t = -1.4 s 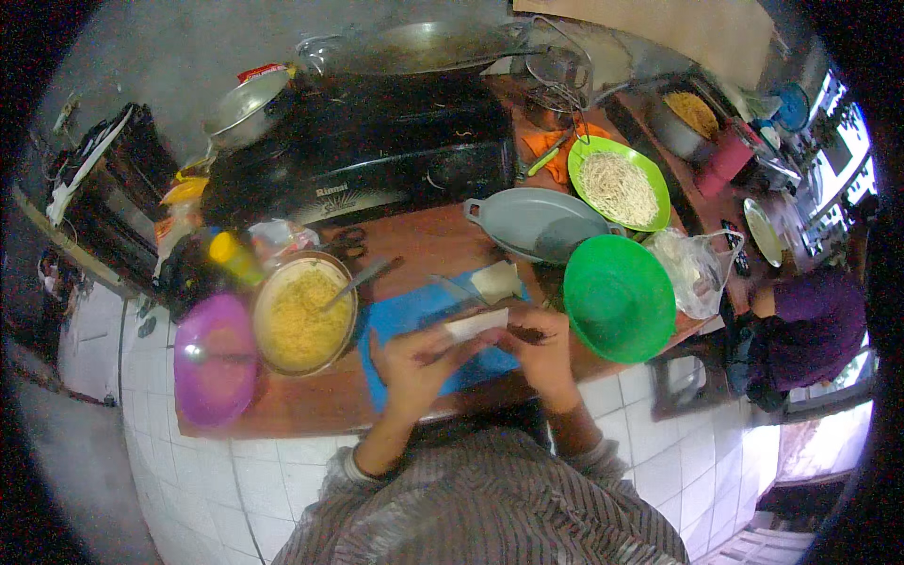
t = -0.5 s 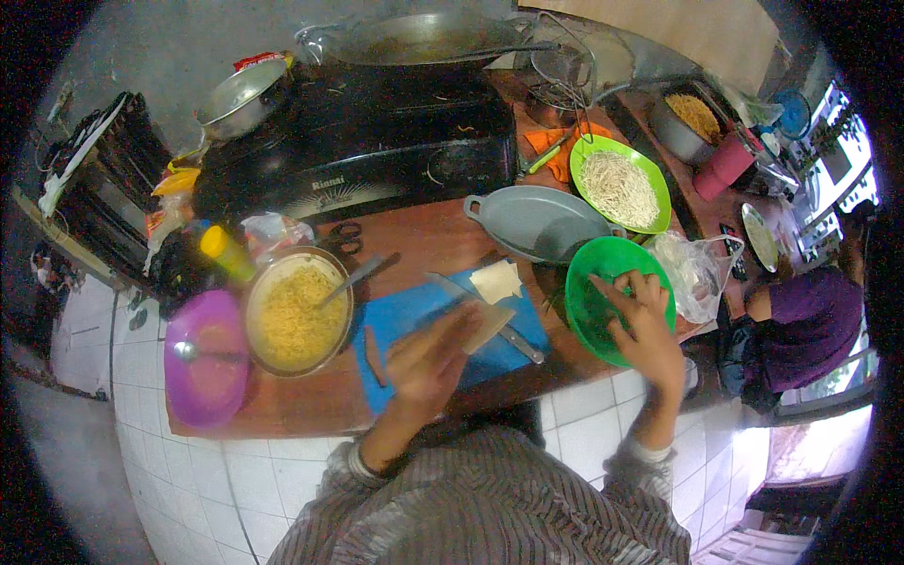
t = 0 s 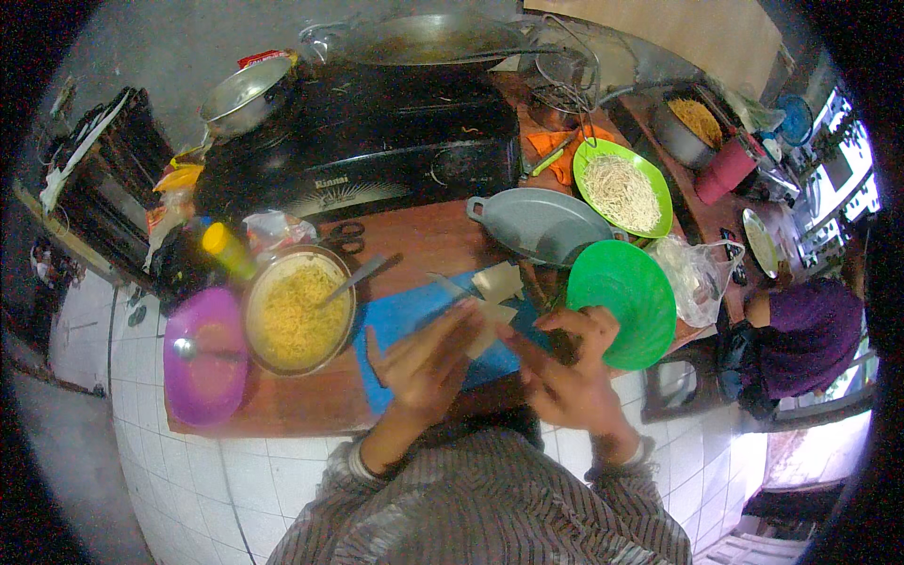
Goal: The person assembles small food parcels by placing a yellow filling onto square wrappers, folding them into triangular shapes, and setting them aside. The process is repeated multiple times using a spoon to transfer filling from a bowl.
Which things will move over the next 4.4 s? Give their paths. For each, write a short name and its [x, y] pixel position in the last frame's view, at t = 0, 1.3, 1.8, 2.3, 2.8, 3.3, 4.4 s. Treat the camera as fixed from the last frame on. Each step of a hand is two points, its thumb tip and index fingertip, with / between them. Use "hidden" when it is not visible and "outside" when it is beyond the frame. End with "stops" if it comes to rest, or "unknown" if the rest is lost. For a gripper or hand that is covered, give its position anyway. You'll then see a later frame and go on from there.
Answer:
folded square wrapper parcel: [487, 325] [490, 324] [494, 323] [494, 337] [483, 339] [476, 331] [468, 319]
left hand: [462, 347]/[470, 316] [469, 339]/[470, 316] [459, 341]/[466, 307] [482, 354]/[481, 324] [485, 349]/[485, 325] [454, 321]/[470, 316] [462, 321]/[460, 303]
right hand: [533, 378]/[507, 341] [525, 386]/[510, 359] [519, 386]/[506, 354] [506, 359]/[500, 321] [501, 337]/[495, 323] [481, 313]/[475, 308] [466, 343]/[463, 332]

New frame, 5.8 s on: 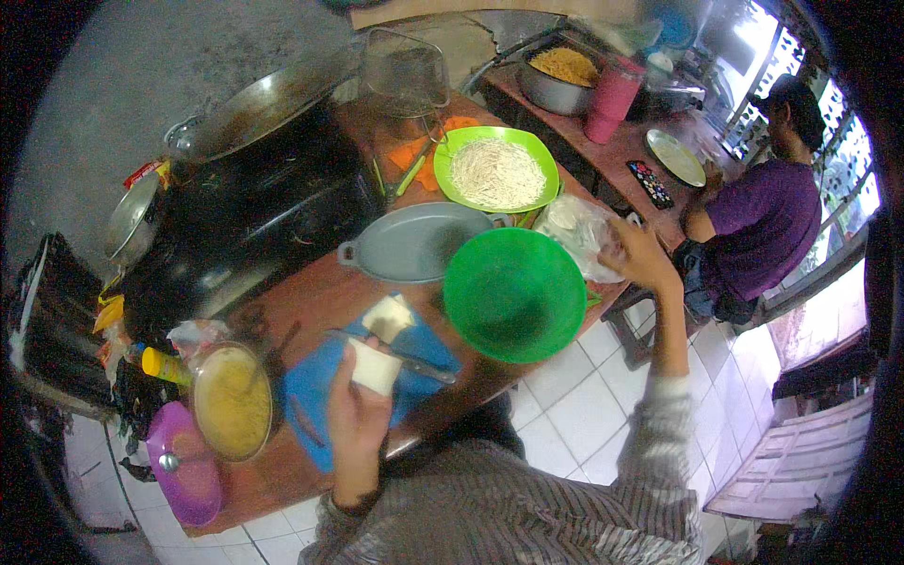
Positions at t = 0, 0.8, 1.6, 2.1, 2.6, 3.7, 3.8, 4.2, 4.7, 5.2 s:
folded square wrapper parcel: [373, 367] [372, 371] [373, 376] [374, 378] [372, 379] [379, 319] [378, 321] [397, 310] [439, 287] [478, 294]
clear plastic bag: [583, 236] [598, 242] [591, 241] [598, 215] [583, 235] [591, 255] stops
left hand: [343, 351]/[359, 342] [343, 353]/[355, 344] [347, 359]/[357, 352] [347, 360]/[355, 353] [345, 362]/[355, 355] [332, 317]/[365, 279] [332, 321]/[370, 277] [381, 318]/[385, 306] [444, 322]/[432, 315] [462, 294]/[454, 293]
right hand: [602, 259]/[605, 229] [667, 227]/[668, 234] [589, 227]/[588, 208] [619, 218]/[646, 208] [607, 267]/[626, 233] [395, 325]/[403, 321] [394, 311]/[396, 312] [413, 300]/[421, 304] [464, 268]/[456, 275] [498, 263]/[486, 276]

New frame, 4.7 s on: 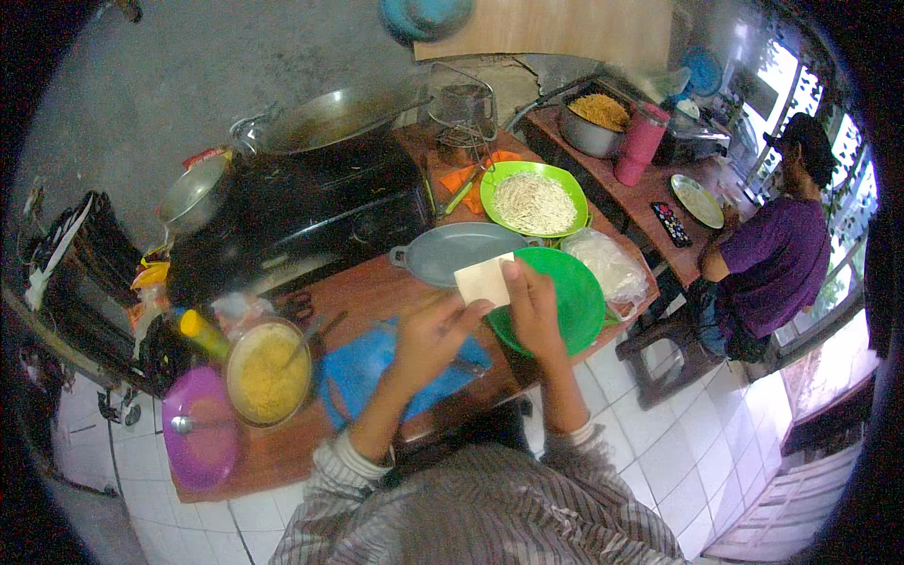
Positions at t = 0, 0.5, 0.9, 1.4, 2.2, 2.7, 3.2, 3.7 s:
folded square wrapper parcel: [484, 281] [516, 288] [562, 222] [616, 154] [610, 158] [549, 175] [462, 227] [438, 236]
left hand: [486, 308]/[476, 304] [506, 282]/[499, 282] [523, 240]/[509, 229] [264, 399]/[276, 395] [231, 437]/[248, 431] [251, 437]/[270, 425] [293, 441]/[310, 428] [337, 449]/[349, 438]
right hand: [507, 267]/[497, 276] [534, 264]/[523, 278] [570, 236]/[563, 219] [626, 160]/[615, 157] [621, 163]/[609, 156] [550, 169]/[548, 166] [458, 230]/[458, 222] [435, 232]/[437, 229]

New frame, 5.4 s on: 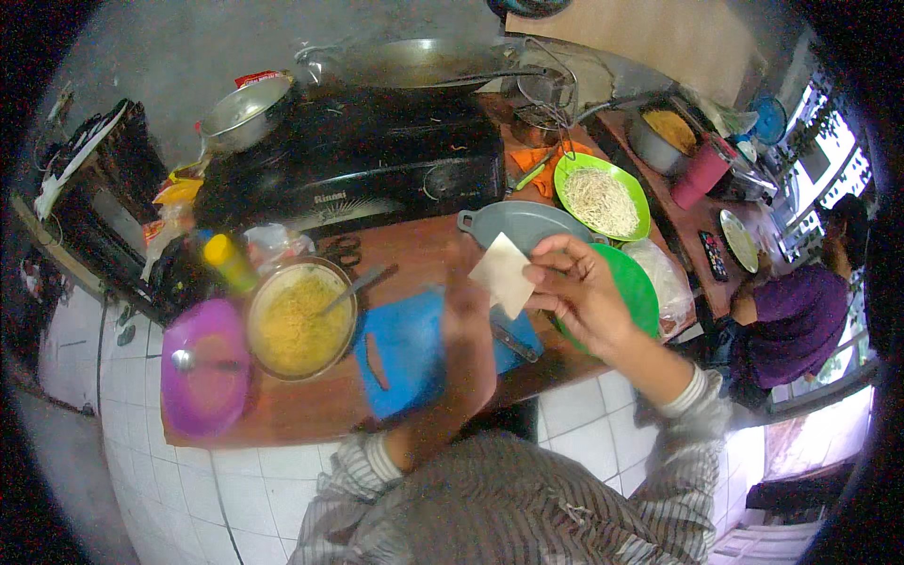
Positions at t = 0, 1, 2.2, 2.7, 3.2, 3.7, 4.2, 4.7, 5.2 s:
folded square wrapper parcel: [504, 274] [464, 349] [467, 342] stops
gray oval tray: [525, 227] [525, 227] [508, 195] [625, 233] [643, 267] [634, 237] [510, 189] [510, 223] [514, 229]
left hand: [471, 282]/[481, 256] [446, 227]/[446, 226] [424, 213]/[419, 215] [539, 228]/[530, 224] [558, 249]/[553, 234] [547, 229]/[534, 226] [426, 199]/[417, 202] [443, 220]/[436, 222] [445, 224]/[444, 231]
right hand: [536, 273]/[538, 254] [483, 342]/[482, 326] [630, 280]/[638, 255] [690, 247]/[694, 234] [707, 294]/[732, 253] [689, 261]/[715, 224] [613, 185]/[618, 159] [659, 224]/[656, 195] [639, 257]/[635, 221]

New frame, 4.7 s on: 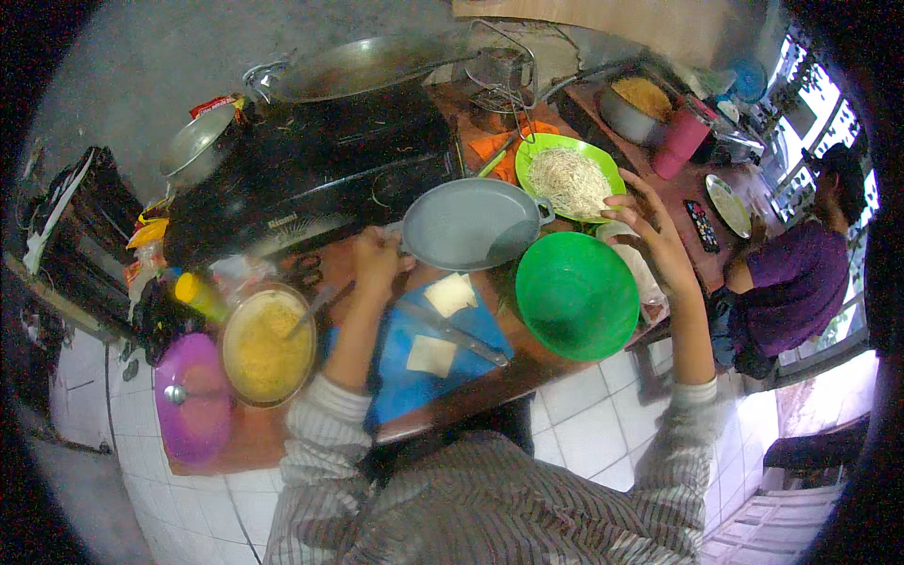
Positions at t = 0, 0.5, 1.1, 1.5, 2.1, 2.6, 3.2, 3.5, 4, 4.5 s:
folded square wrapper parcel: [432, 356] [432, 356] [432, 356] [435, 352] [362, 332] [365, 332] [346, 324] stops
small stack of square wrappers: [451, 295] [451, 295] [451, 295] [451, 295] [451, 295] [451, 295] [440, 302] [440, 308] [442, 311] [437, 320]
left hand: [399, 231]/[393, 234] [404, 234]/[404, 241] [420, 331]/[410, 299] [454, 375]/[417, 323] [383, 345]/[351, 304] [385, 348]/[354, 314] [430, 307]/[433, 284] [425, 313]/[426, 303] [419, 321]/[425, 309] [415, 331]/[417, 323]
right hand: [627, 211]/[623, 177] [604, 253]/[599, 211] [471, 358]/[460, 333] [479, 353]/[464, 315] [476, 334]/[472, 296] [463, 297]/[467, 262] [465, 317]/[451, 297] [470, 335]/[459, 315] [453, 332]/[461, 281] [454, 313]/[448, 268]

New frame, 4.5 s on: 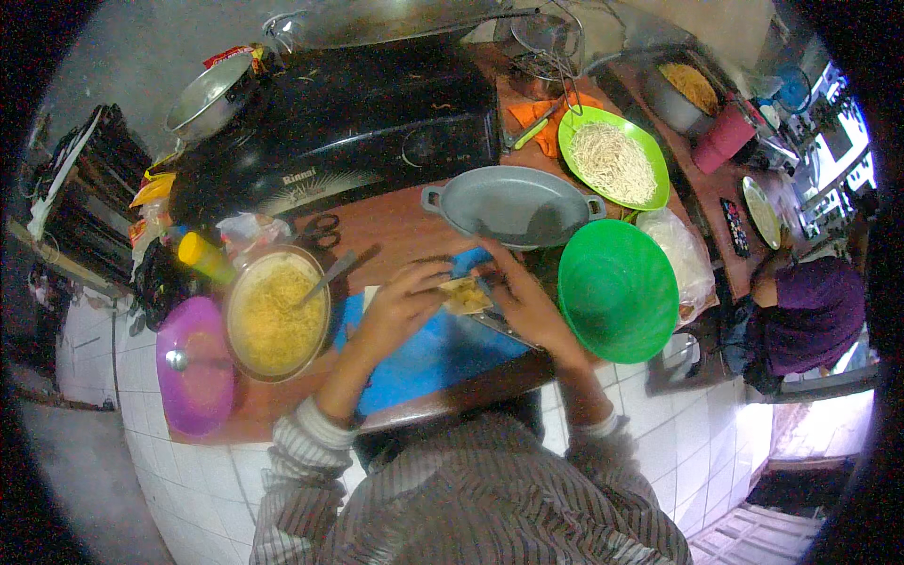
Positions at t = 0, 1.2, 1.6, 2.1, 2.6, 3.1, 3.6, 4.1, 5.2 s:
small stack of square wrappers: [465, 295] [466, 299] [469, 297] [472, 285] [478, 272] [472, 265] stops
single square wrapper: hidden hidden hidden [482, 259] [469, 260] [468, 296] [454, 311] [460, 329] [438, 322]
left hand: [440, 306]/[443, 297] [439, 305]/[441, 293] [446, 295]/[446, 281] [454, 280]/[452, 267] [450, 256]/[453, 244] [438, 313]/[448, 295] [445, 325]/[453, 309] [452, 345]/[458, 331] [424, 330]/[426, 321]
right hand: [483, 290]/[482, 240] [477, 315]/[474, 291] [479, 300]/[479, 283] [498, 267]/[497, 255] [499, 268]/[492, 247] [480, 312]/[479, 275] [475, 320]/[472, 307] [472, 342]/[470, 326] [453, 329]/[448, 321]

